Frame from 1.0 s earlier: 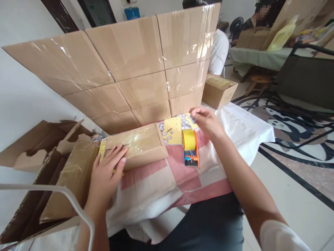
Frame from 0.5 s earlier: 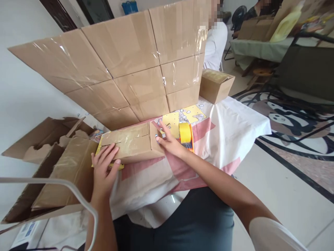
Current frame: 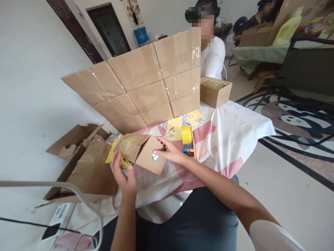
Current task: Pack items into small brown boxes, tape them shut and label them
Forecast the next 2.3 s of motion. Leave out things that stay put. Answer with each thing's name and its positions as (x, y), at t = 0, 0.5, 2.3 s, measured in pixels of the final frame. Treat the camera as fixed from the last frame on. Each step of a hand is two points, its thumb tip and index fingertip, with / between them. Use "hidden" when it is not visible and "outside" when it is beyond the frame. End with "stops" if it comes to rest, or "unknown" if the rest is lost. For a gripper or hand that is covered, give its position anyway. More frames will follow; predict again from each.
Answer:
small taped brown cardboard box: (142, 152) (137, 154) (242, 115)
small white cartoon sticker: (155, 155) (150, 163) hidden
left hand: (133, 164)/(121, 153) (151, 168)/(149, 166) (236, 122)/(235, 125)
right hand: (151, 154)/(151, 139) (147, 160)/(146, 141) unknown

